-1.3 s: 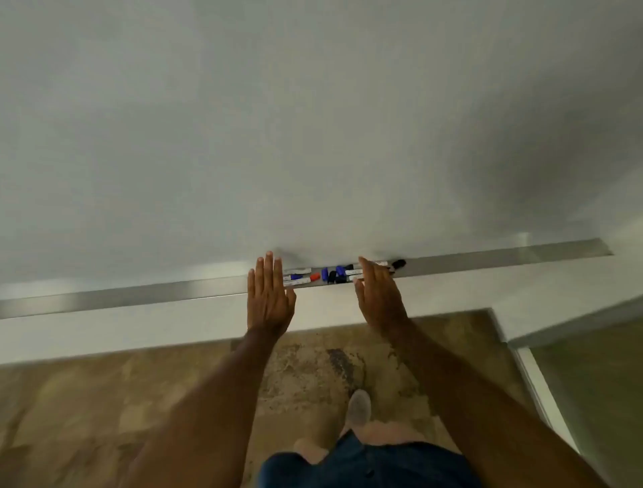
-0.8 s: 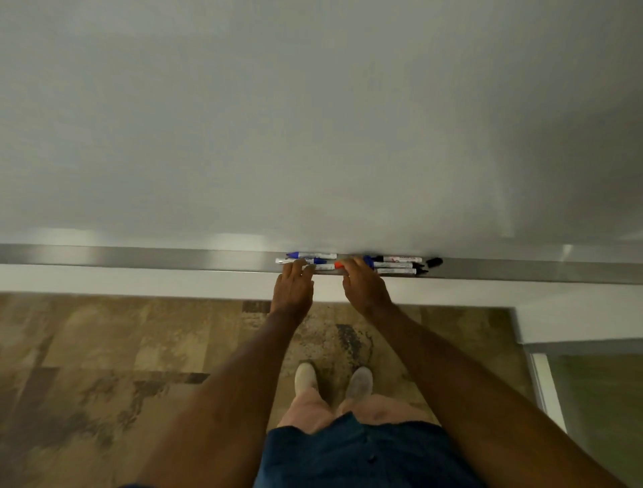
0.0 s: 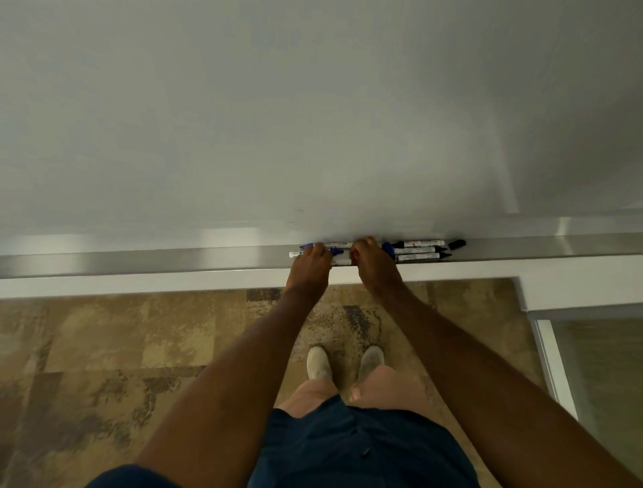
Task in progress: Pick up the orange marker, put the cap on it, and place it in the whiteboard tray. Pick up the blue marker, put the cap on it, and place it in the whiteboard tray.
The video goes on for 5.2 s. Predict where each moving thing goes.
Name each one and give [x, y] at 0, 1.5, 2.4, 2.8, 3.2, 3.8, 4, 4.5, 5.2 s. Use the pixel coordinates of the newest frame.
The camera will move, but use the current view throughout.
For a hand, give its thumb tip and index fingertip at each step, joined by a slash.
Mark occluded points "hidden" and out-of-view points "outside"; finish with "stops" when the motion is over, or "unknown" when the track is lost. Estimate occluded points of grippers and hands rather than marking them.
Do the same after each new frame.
orange marker: [336, 262] [318, 270] [277, 263] [255, 258] [229, 255] [249, 248] stops
orange marker cap: [354, 256] [346, 277] [294, 263] [271, 258] [270, 254] [269, 248] stops
blue marker: [315, 253] [315, 253] [315, 253] [315, 253] [315, 253] [323, 260] [324, 262] [323, 271] [334, 280]
blue marker cap: [369, 251] [369, 251] [369, 251] [369, 250] [369, 249] [363, 256] [361, 263] [361, 268] [355, 278]
left hand: [322, 264]/[327, 255] [312, 267]/[320, 270] [265, 264]/[274, 258] [240, 261]/[253, 254] [276, 260]/[279, 255] [307, 262]/[314, 254] [309, 268]/[317, 258] [312, 273]/[319, 264] [326, 284]/[333, 275]
right hand: [358, 254]/[357, 254] [349, 281]/[350, 272] [318, 266]/[318, 260] [352, 259]/[349, 253] [365, 254]/[373, 246] [360, 258]/[363, 251] [358, 265]/[358, 255] [358, 271]/[357, 262] [354, 284]/[352, 273]

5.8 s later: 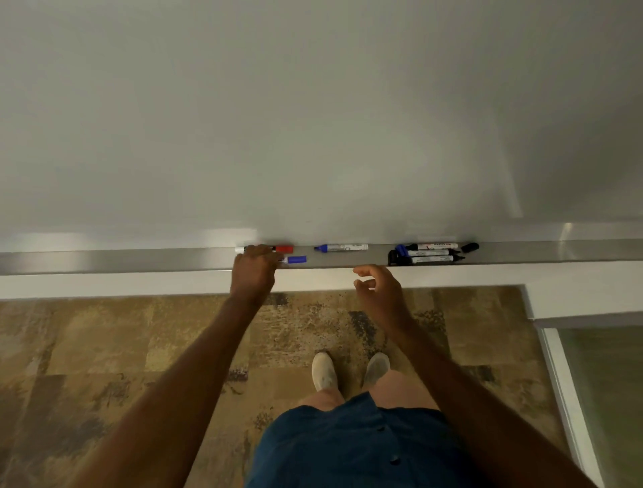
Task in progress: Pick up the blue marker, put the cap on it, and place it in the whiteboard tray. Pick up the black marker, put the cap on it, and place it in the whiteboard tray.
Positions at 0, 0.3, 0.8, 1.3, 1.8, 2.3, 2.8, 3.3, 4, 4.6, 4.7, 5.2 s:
blue marker: [279, 260] [263, 261] [267, 262] [262, 256] stops
blue marker cap: [296, 260] [279, 260] [280, 263] [280, 256] stops
blue marker: [342, 248] [342, 248] [342, 248] [354, 248] [356, 238] [331, 264] [331, 272] [327, 272] [284, 260] [270, 261] stops
blue marker cap: [401, 251] [401, 251] [403, 249] [402, 249] [394, 258] [372, 274] [360, 280] [354, 277] [302, 260] [285, 261] stops
left hand: [269, 264]/[279, 258] [246, 269]/[261, 260] [261, 266]/[268, 255] [342, 264]/[349, 246] [350, 247]/[351, 235] [325, 263]/[324, 261] [326, 269]/[329, 269] [321, 270]/[324, 269] [280, 260]/[288, 252] [259, 268]/[268, 259] [258, 268]/[267, 261] [339, 268]/[343, 258]
right hand: [358, 280]/[357, 270] [396, 271]/[395, 262] [404, 251]/[406, 247] [401, 252]/[406, 247] [394, 262]/[395, 251] [374, 276]/[375, 267] [361, 284]/[362, 275] [352, 279]/[350, 271] [342, 270]/[343, 261] [435, 272]/[433, 262] [435, 271]/[435, 257] [433, 271]/[432, 256]

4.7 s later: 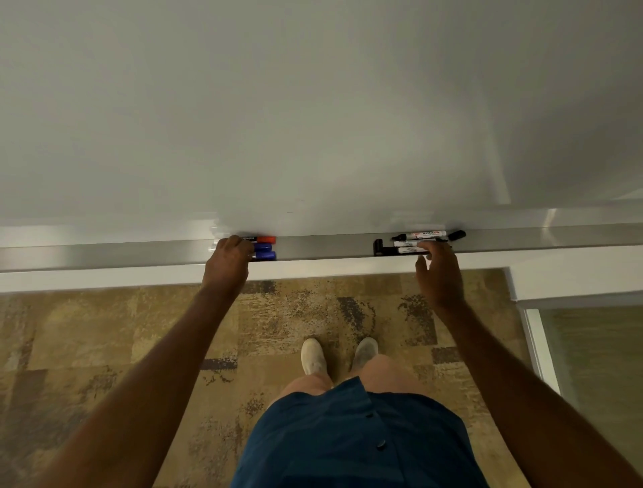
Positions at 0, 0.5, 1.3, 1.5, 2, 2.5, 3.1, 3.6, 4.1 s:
black marker: [414, 250] [419, 248] [457, 235] [464, 233] [439, 244] [413, 248] [332, 249] [256, 241] [257, 244]
left hand: [238, 261]/[248, 254] [323, 260]/[327, 249] [374, 250]/[379, 245] [370, 248]/[374, 247] [377, 255]/[380, 244] [369, 247]/[370, 243] [309, 248]/[314, 243] [227, 255]/[240, 241] [233, 256]/[242, 242]
right hand: [421, 260]/[422, 246] [420, 260]/[419, 245] [441, 243]/[437, 236] [447, 246]/[449, 237] [429, 254]/[431, 244] [415, 255]/[407, 247] [336, 250]/[332, 247] [411, 251]/[407, 243] [417, 249]/[416, 240]

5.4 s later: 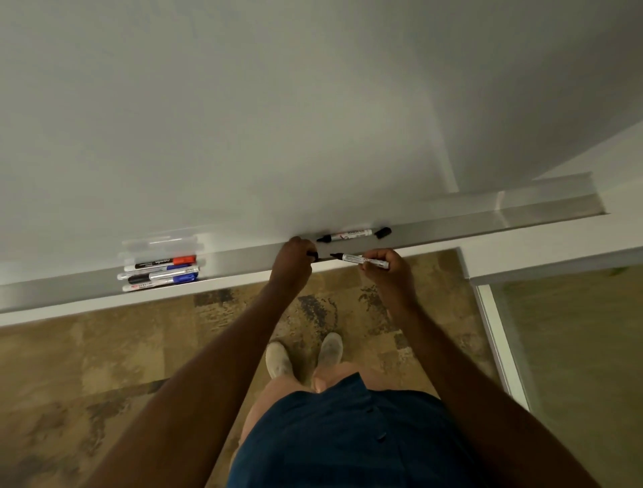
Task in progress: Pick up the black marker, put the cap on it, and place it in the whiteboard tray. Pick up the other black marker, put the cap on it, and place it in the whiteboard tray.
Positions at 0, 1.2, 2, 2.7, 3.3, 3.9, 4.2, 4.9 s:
black marker: [360, 260] [279, 279] [180, 263] [182, 262] [168, 264] stops
black marker cap: [312, 256] [260, 276] hidden hidden [142, 267] stops
black marker: [346, 235] [346, 235] [346, 235] [346, 235] [348, 235] [356, 245] [335, 243] [305, 260]
black marker cap: [383, 232] [383, 232] [383, 232] [383, 236] [387, 240] [387, 239] [388, 246] [338, 258]
left hand: [307, 258]/[313, 261] [250, 274]/[253, 274] [143, 289]/[160, 268] [158, 279]/[162, 263] [349, 253]/[354, 234] [348, 247]/[353, 236] [334, 240]/[330, 234] [291, 260]/[288, 259]
right hand: [364, 264]/[365, 257] [288, 280]/[286, 279] [326, 255]/[326, 248] [389, 241]/[384, 233] [391, 241]/[387, 237] [389, 241]/[387, 234] [383, 250]/[384, 242] [340, 262]/[335, 251]

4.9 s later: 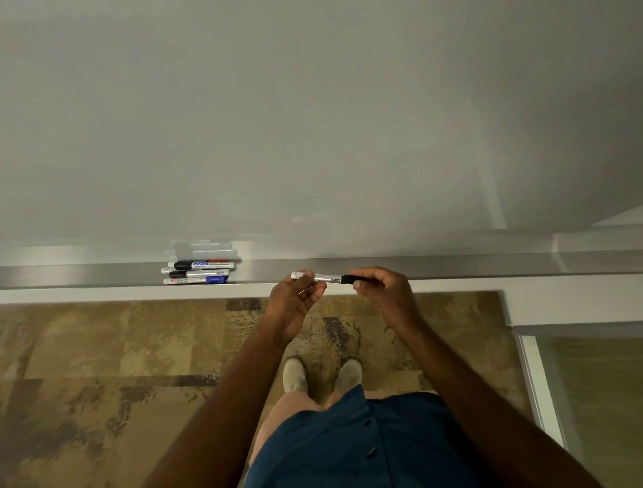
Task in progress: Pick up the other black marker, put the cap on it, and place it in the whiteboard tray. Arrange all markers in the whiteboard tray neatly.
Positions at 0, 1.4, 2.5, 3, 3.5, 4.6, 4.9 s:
blue marker: [196, 280] [196, 280] [196, 280] [196, 280] [196, 280] [206, 282] [250, 280]
blue marker cap: [217, 280] [217, 280] [217, 280] [217, 280] [217, 280] [225, 283] [271, 279]
black marker: [199, 273] [199, 273] [199, 273] [199, 273] [199, 273] [259, 263] [308, 263]
black marker cap: [178, 274] [178, 274] [178, 274] [178, 274] hidden [242, 261] [290, 260]
black marker: [205, 265] [205, 265] [205, 265] [205, 265] [196, 265] [255, 270] [304, 269]
black marker cap: [183, 265] [183, 265] [183, 265] [183, 265] hidden [231, 271] [281, 270]
black marker: [325, 278] [326, 275] hidden [362, 275] stops
black marker cap: [356, 280] [356, 274] hidden [393, 275] stops
left hand: [310, 276]/[308, 275] [307, 277]/[310, 272] [332, 290]/[344, 277] [212, 283]/[210, 270] [182, 282]/[181, 264] [195, 289]/[202, 277] [241, 284]/[247, 277]
right hand: [357, 284]/[353, 273] [347, 276]/[343, 270] [341, 255]/[338, 251] [247, 265]/[241, 257] [221, 283]/[211, 262] [277, 277]/[271, 261] [325, 274]/[319, 259]

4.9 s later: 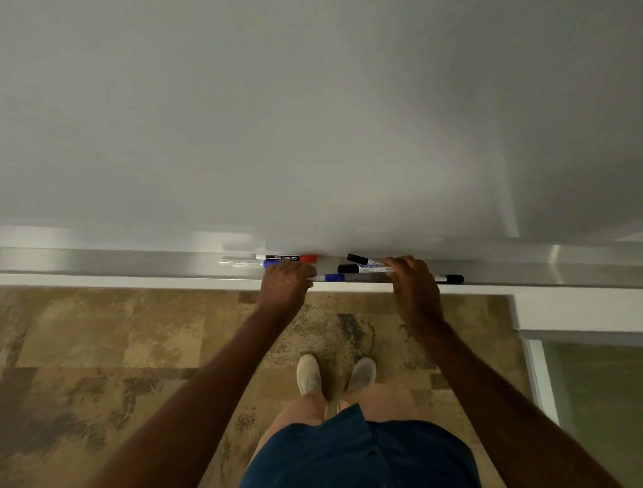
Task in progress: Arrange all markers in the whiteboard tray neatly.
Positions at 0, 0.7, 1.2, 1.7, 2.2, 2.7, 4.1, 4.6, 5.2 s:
orange marker: [286, 258] [286, 258] [286, 258] [286, 258] [286, 258] [286, 258] [294, 264] [389, 261] [360, 261]
orange marker cap: [308, 259] [308, 259] [308, 259] [308, 259] [308, 259] [308, 259] hidden [422, 265] [400, 264]
blue marker: [250, 263] [250, 263] [250, 263] [250, 263] [250, 263] [250, 263] [262, 270] [357, 268] [358, 269]
blue marker cap: [271, 264] [271, 264] [271, 264] [271, 264] [271, 264] [271, 264] [274, 270] [370, 269] [375, 270]
blue marker: [314, 278] [359, 271] [361, 273] stops
blue marker cap: [335, 278] [373, 273] [373, 274] [375, 275] [381, 278] [384, 278] stops
black marker: [374, 263] [441, 268] [436, 260] [430, 262] [417, 262] [418, 264] [430, 264] stops
black marker cap: [357, 259] [440, 251] [460, 261] [453, 264] stops
black marker: [368, 269] [438, 274] [449, 268] [443, 270] [418, 273] [417, 271] [433, 271] stops
black marker cap: [348, 269] [449, 252] [471, 263] hidden hidden hidden [457, 272] stops
black marker: [441, 279] [441, 279] [441, 279] [441, 279] [423, 279] [425, 276] [436, 278] stops
left hand: [307, 282]/[312, 275] [347, 274]/[355, 269] [350, 276]/[356, 269] [352, 275]/[358, 270] [356, 277]/[364, 269] [354, 276]/[360, 269] [255, 275]/[262, 265] [356, 276]/[360, 263] [331, 271]/[332, 261]
right hand: [394, 275]/[387, 260] [437, 284]/[436, 276] [430, 259]/[425, 261] [459, 272]/[453, 267] [430, 282]/[425, 263] [428, 281]/[425, 266] [322, 271]/[315, 266] [417, 272]/[415, 262] [397, 274]/[386, 261]

